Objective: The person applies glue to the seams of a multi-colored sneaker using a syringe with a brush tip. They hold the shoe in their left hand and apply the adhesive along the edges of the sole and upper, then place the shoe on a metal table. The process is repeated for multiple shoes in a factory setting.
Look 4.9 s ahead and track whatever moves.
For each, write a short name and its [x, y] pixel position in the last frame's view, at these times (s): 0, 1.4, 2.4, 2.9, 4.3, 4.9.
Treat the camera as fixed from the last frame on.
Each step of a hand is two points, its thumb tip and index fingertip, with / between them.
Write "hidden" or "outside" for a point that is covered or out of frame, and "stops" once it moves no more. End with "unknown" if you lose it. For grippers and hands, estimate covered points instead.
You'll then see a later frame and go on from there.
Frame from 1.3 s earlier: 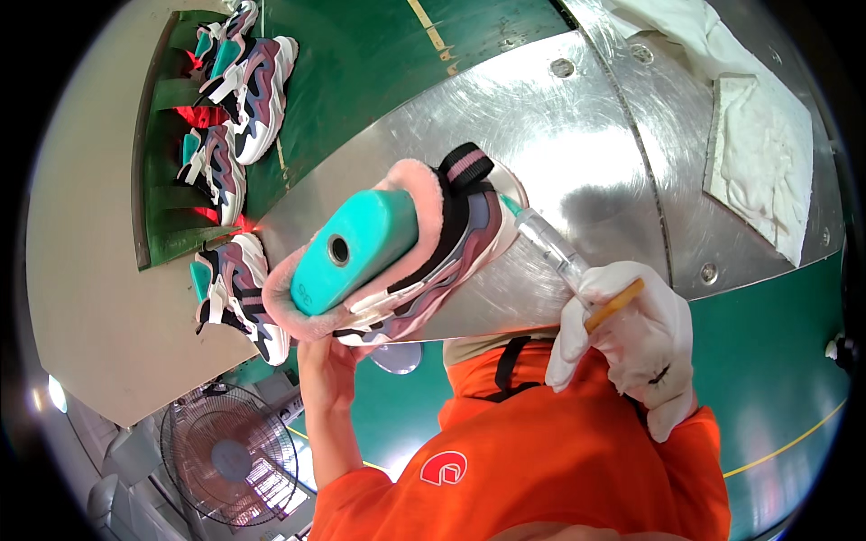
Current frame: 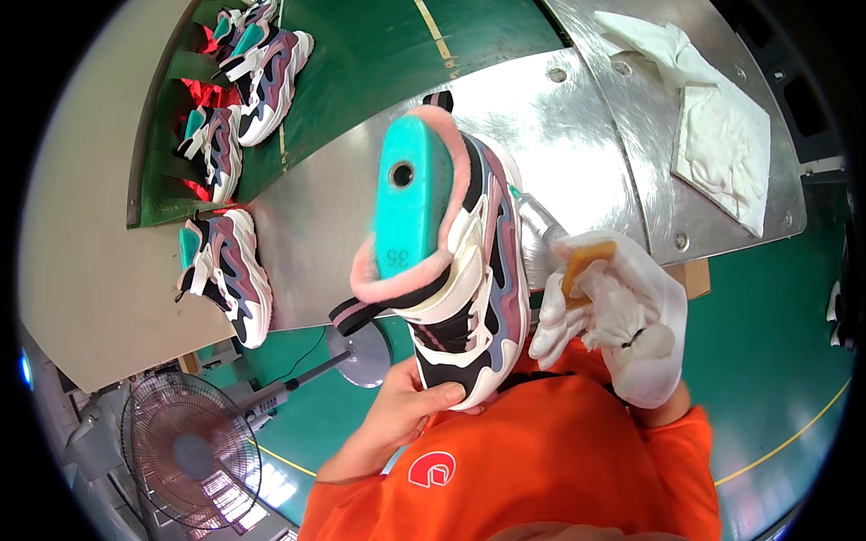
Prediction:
multi-colored sneaker with teal last: [453, 257] [396, 210] [407, 245] [372, 330] [303, 67] [316, 35]
glue syringe with teal tip: [548, 230] [559, 208] [600, 38] hidden [761, 176] [762, 202]
left hand: [463, 383]/[475, 356] [387, 253]/[312, 186] [390, 308]/[337, 230] [339, 378]/[292, 332] [265, 61]/[274, 48] outside
right hand: [587, 391]/[557, 243] [607, 394]/[583, 236] [541, 266]/[570, 80] [565, 233]/outside [682, 223]/[744, 177] [680, 256]/[743, 212]

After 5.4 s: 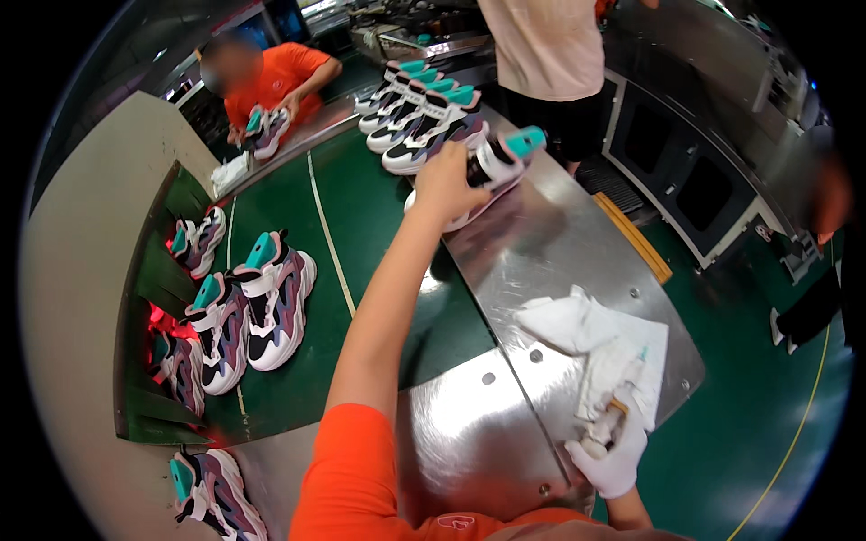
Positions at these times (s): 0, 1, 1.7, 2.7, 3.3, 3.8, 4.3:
multi-colored sneaker with teal last: [484, 176] [410, 484] [372, 519] [375, 515] [382, 514] [389, 516] [397, 510]
glue syringe with teal tip: [628, 383] [609, 398] [410, 482] [407, 492] [424, 489] [478, 463] [483, 462]
left hand: [488, 196]/[466, 161] [372, 490]/[355, 452] outside/[399, 538] outside outside outside/[391, 537] outside/[388, 533]
right hand: [568, 446]/[616, 393] [589, 468]/[608, 410] [513, 493]/[454, 456] [467, 511]/[445, 486] [480, 485]/[466, 490] [590, 463]/[528, 441] [599, 474]/[524, 437]

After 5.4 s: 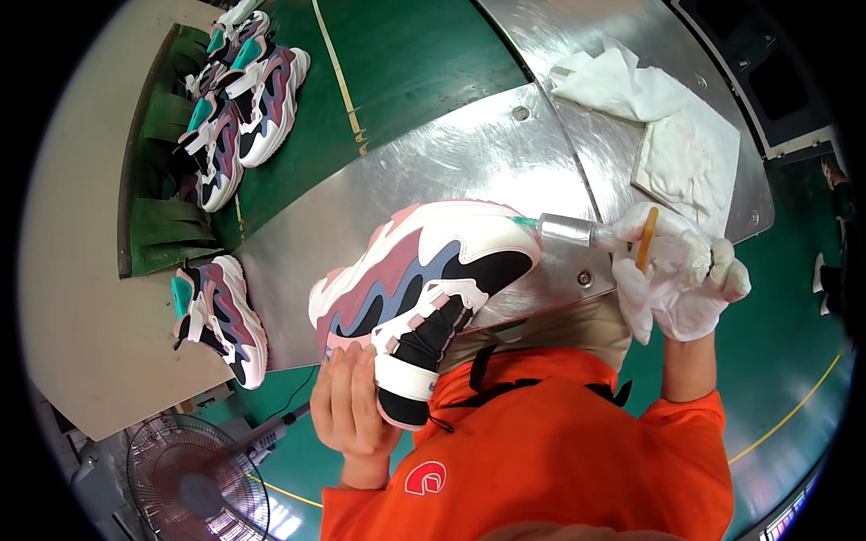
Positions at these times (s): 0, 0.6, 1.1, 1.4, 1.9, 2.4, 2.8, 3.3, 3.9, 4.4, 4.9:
multi-colored sneaker with teal last: [417, 291] [422, 290] [420, 281] [421, 262] [409, 240] [401, 231] [398, 225] [401, 229] [437, 294] [429, 249] [406, 240]
glue syringe with teal tip: [579, 233] [602, 256] [576, 263] [563, 255] [542, 250] [541, 238] [545, 235] [565, 228] [596, 185] [659, 168] [684, 176]
left hand: [387, 369]/[361, 351] [404, 367]/[371, 354] [392, 360]/[354, 329] [375, 337]/[336, 292] [365, 315]/[325, 254] [349, 291]/[315, 230] [340, 274]/[309, 227] [358, 295]/[321, 233] [417, 374]/[395, 351] [383, 339]/[351, 262] [522, 200]/[514, 179]
right hand: [752, 289]/[655, 253] [739, 336]/[614, 258] [625, 436]/[589, 283] [603, 427]/[586, 329] [557, 406]/[546, 298] [551, 392]/[540, 291] [547, 388]/[542, 283] [586, 385]/[577, 270] [545, 333]/[582, 227] [571, 295]/[634, 208] [618, 261]/[671, 188]

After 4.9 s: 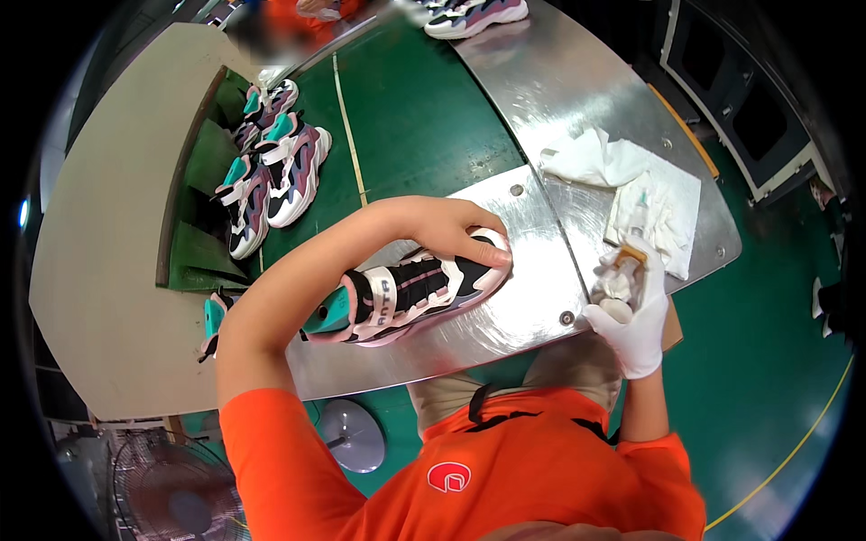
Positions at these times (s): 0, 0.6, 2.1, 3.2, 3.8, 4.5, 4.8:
multi-colored sneaker with teal last: [413, 291] [381, 343] [362, 306] [395, 311] [401, 309] [412, 310] [401, 314]
glue syringe with teal tip: [636, 226] [526, 269] [380, 238] [441, 286] [474, 300] [509, 293] [504, 284]
left hand: [503, 259]/[501, 245] [341, 299]/[351, 227] [276, 255]/[302, 215] [285, 248]/[316, 221] [288, 246]/[313, 221] [295, 247]/[322, 241] [292, 249]/[309, 273]
right hand: [585, 305]/[627, 238] [733, 423]/[579, 264] [489, 277]/[431, 242] [578, 343]/[470, 292] [603, 368]/[504, 302] [647, 336]/[545, 292] [625, 332]/[535, 294]

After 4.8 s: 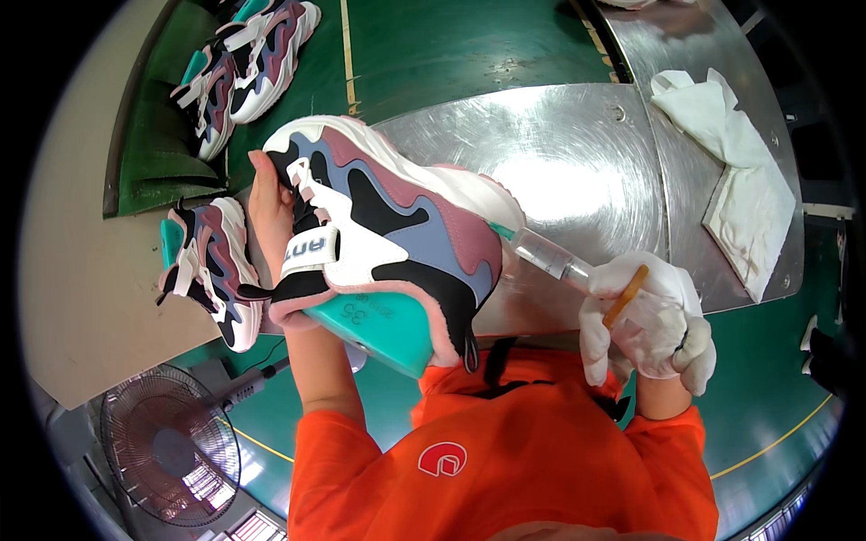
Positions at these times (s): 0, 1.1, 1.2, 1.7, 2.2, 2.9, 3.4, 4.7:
multi-colored sneaker with teal last: [392, 237] [362, 231] [365, 237] [380, 265] [391, 263] [425, 281] [458, 279] [391, 237]
glue syringe with teal tip: [552, 258] [560, 239] [561, 239] [554, 239] [559, 239] [564, 255] [559, 273] [571, 124]
left hand: [256, 154]/[278, 182] [277, 223]/[272, 212] [275, 240]/[270, 223] [320, 331]/[323, 307] [320, 338]/[345, 318] [409, 394]/[424, 369] [476, 403]/[485, 364] [371, 252]/[348, 167]
right hand: [687, 389]/[590, 282] [663, 402]/[592, 280] [659, 408]/[589, 281] [632, 415]/[574, 269] [617, 404]/[567, 263] [592, 391]/[560, 273] [596, 413]/[566, 282] [523, 284]/[540, 156]

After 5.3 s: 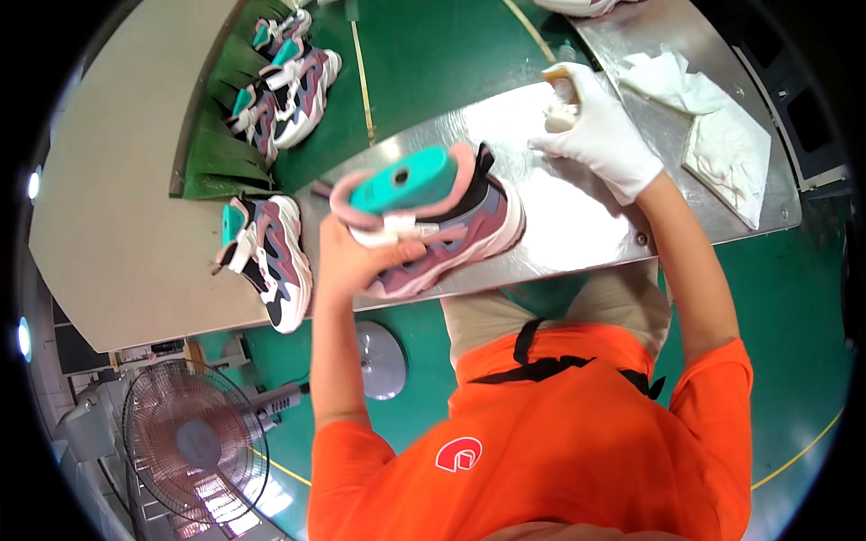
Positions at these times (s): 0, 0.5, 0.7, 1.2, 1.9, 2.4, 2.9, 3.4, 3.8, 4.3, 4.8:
multi-colored sneaker with teal last: [426, 223] [399, 215] [405, 220] [418, 232] [404, 216] [419, 207] [472, 202] [475, 201] [478, 200] [467, 212] [458, 243]
glue syringe with teal tip: [566, 68] [615, 72] [597, 65] [539, 44] [702, 52] [705, 130] [653, 202] [595, 191] [593, 191] [664, 126] [555, 12]
left hand: [422, 251]/[361, 174] [410, 273]/[325, 243] [408, 274]/[325, 249] [428, 259]/[346, 231] [396, 247]/[342, 224] [423, 241]/[345, 211] [476, 208]/[427, 159] [485, 224]/[443, 173] [487, 221]/[431, 164] [458, 244]/[386, 194] [473, 286]/[374, 256]
right hand: [535, 140]/[543, 80] [597, 212]/[619, 82] [592, 270]/[613, 86] [523, 264]/[560, 62] [613, 177]/[690, 59] [659, 199]/[696, 138] [709, 304]/[669, 213] [667, 332]/[610, 210] [651, 319]/[609, 214] [629, 301]/[667, 156] [549, 190]/[557, 30]

